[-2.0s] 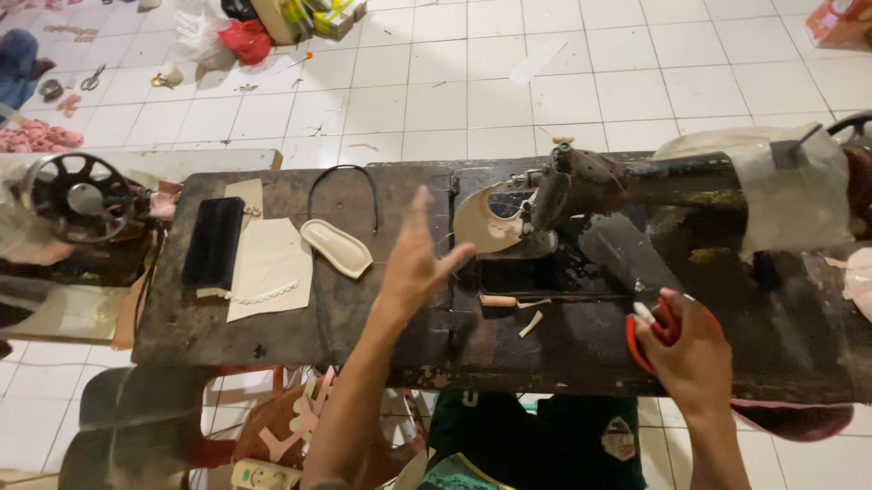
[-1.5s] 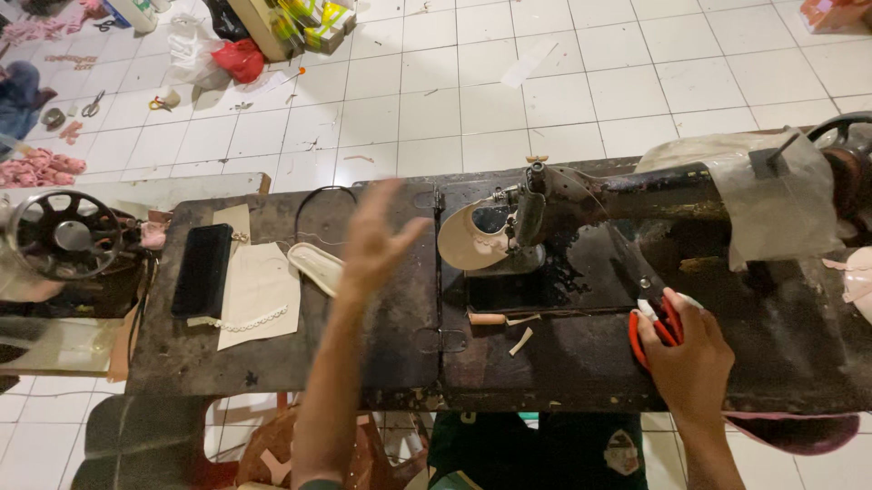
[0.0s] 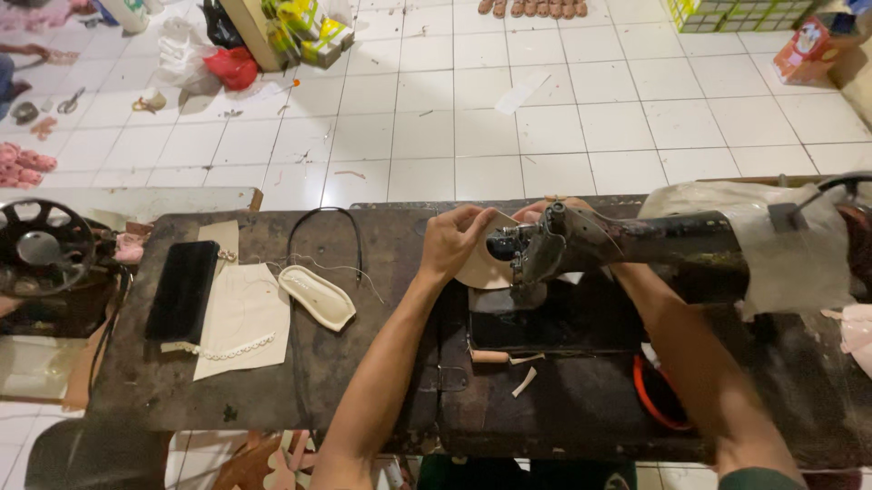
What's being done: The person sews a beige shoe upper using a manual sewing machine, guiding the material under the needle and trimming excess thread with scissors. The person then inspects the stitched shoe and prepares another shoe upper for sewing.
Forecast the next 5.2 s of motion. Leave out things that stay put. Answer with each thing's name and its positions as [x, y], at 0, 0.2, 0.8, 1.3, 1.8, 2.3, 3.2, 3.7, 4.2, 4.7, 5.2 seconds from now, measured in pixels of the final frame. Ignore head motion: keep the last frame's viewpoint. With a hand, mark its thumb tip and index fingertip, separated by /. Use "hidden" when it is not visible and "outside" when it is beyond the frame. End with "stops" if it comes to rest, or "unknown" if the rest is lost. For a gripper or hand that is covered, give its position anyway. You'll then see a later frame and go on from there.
beige shoe upper: [486, 255] [487, 248] [479, 244] [477, 243] [478, 244] [478, 243] [484, 237] [485, 235] [471, 230] [470, 235] [464, 252]
black sewing machine handwheel: [852, 229] [852, 229] [852, 229] [852, 229] [852, 229] [852, 229] [852, 229] [852, 229] [852, 229] [852, 229] [859, 208]
left hand: [495, 212]/[492, 210] [496, 212]/[492, 213] [476, 212]/[482, 209] [479, 218]/[482, 207] [475, 210]/[478, 208] [474, 211]/[479, 205] [476, 214]/[480, 208] [475, 214]/[478, 206] [498, 280]/[496, 249] [507, 288]/[498, 267] [499, 290]/[494, 283]
right hand: [518, 219]/[512, 220] [523, 225]/[508, 220] [521, 216]/[516, 212] [519, 217]/[516, 215] [518, 214]/[519, 218] [524, 219]/[516, 206] [526, 206]/[540, 229] [518, 208]/[527, 200] [544, 211]/[531, 188] [552, 232]/[542, 208] outside

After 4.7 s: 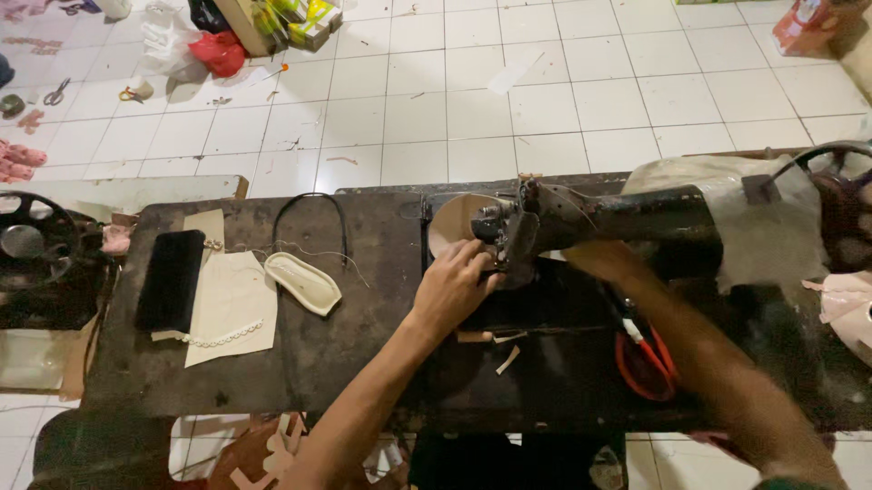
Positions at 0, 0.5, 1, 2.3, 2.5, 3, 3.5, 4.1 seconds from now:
beige shoe upper: [459, 229] [453, 244] [456, 250] [516, 283] [515, 285] [526, 308] [525, 309] [537, 319]
black sewing machine handwheel: [838, 197] [845, 192] outside outside outside [850, 191] [863, 202] outside
left hand: [499, 279]/[488, 258] [490, 280]/[486, 273] [494, 295]/[494, 283] [526, 334]/[527, 315] [519, 330]/[520, 315] [539, 357]/[535, 345] [539, 365]/[543, 340] [562, 370]/[550, 356]
right hand: [541, 223]/[530, 198] outside [800, 133]/[839, 131] [551, 335]/[558, 328] [831, 249]/[856, 252] [863, 172]/outside outside [869, 264]/outside

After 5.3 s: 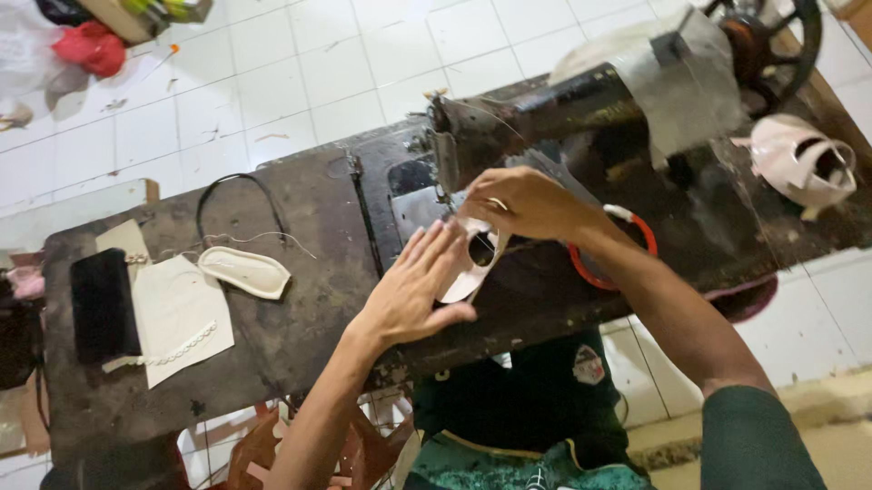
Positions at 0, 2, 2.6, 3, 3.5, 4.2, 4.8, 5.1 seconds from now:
beige shoe upper: [474, 253] [472, 230] [471, 233] [463, 241] [466, 243] [468, 243] [461, 240] [463, 235]
black sewing machine handwheel: [766, 48] [750, 50] [720, 45] stops
left hand: [467, 300]/[456, 237] [431, 275]/[456, 241] [433, 279]/[457, 247] [446, 281]/[451, 256] stops
right hand: [471, 213]/[466, 206] [783, 77]/[772, 103] [436, 131]/[416, 101] [484, 243]/[476, 222] [474, 244]/[488, 228] [479, 241]/[499, 224] [470, 223]/[481, 214] [473, 213]/[475, 206]

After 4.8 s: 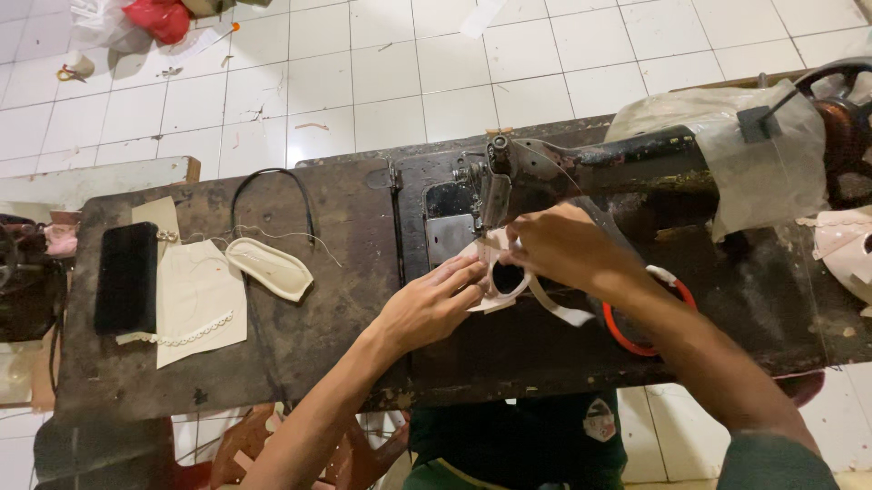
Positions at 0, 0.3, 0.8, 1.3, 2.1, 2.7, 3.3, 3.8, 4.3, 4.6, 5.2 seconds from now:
left hand: [468, 307]/[480, 285] [469, 306]/[480, 284] [462, 307]/[480, 282] [461, 312]/[477, 285] [465, 312]/[479, 282] [479, 313]/[491, 292] [476, 308]/[489, 286] [488, 315]/[499, 289] [490, 319]/[497, 289] [491, 313]/[499, 283] [493, 315]/[503, 282]
right hand: [508, 256]/[521, 247] [513, 246]/[516, 239] [526, 258]/[519, 249] [528, 266]/[518, 255] [521, 261]/[512, 247] [519, 241]/[510, 235] [521, 234]/[526, 232] [519, 236]/[534, 240] [520, 236]/[537, 241] [519, 229]/[531, 234] [517, 241]/[543, 255]

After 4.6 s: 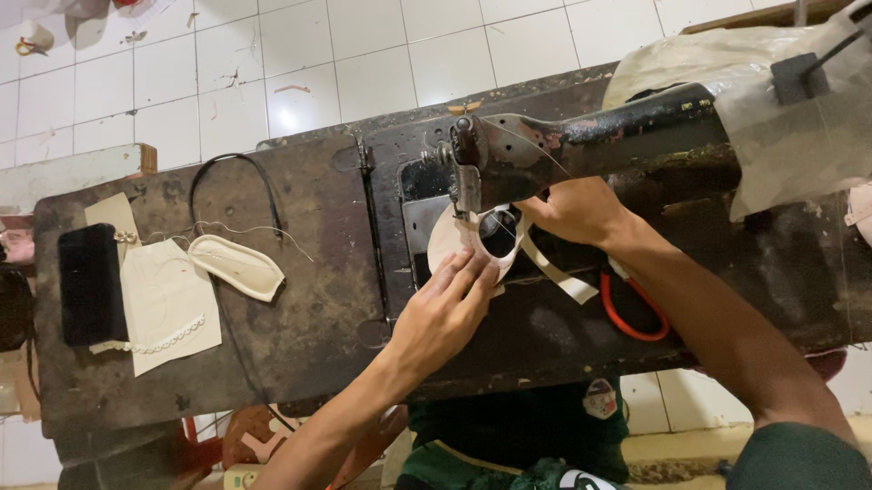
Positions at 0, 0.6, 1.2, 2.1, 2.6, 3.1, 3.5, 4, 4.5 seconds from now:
beige shoe upper: [471, 242] [473, 242] [470, 241] [470, 235] [467, 225] [467, 219] [465, 218] stops
left hand: [482, 297]/[489, 265] [484, 298]/[493, 263] [486, 296]/[493, 257] [486, 290]/[495, 248] [487, 280]/[495, 240] [481, 273]/[495, 237] [482, 270]/[487, 241] [469, 278]/[483, 241] [482, 269]/[485, 241]
right hand: [512, 200]/[526, 202] [509, 213]/[540, 225] [514, 197]/[520, 180] [510, 183]/[512, 142] [514, 175]/[521, 155] [518, 174]/[530, 170] [517, 180]/[530, 176] [514, 188]/[530, 181] [510, 188]/[530, 184]

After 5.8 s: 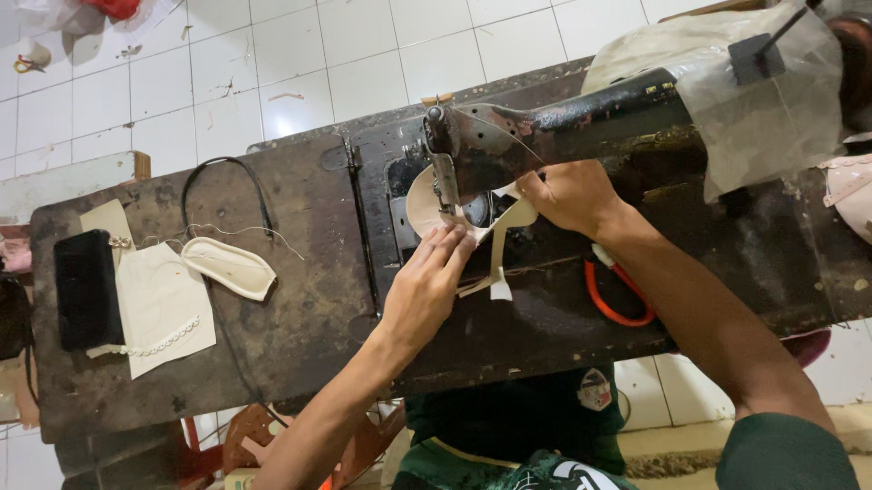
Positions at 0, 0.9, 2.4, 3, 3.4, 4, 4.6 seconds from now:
left hand: [456, 268]/[468, 234] [457, 270]/[466, 242] [468, 287]/[472, 240] [468, 287]/[474, 233] [471, 290]/[474, 238] [472, 279]/[473, 233] [478, 279]/[471, 230]
right hand: [515, 168]/[523, 182] [515, 176]/[526, 194] [513, 175]/[505, 170] [488, 123]/[486, 107] [485, 134]/[488, 122] [482, 137]/[486, 131] [479, 123]/[485, 125]

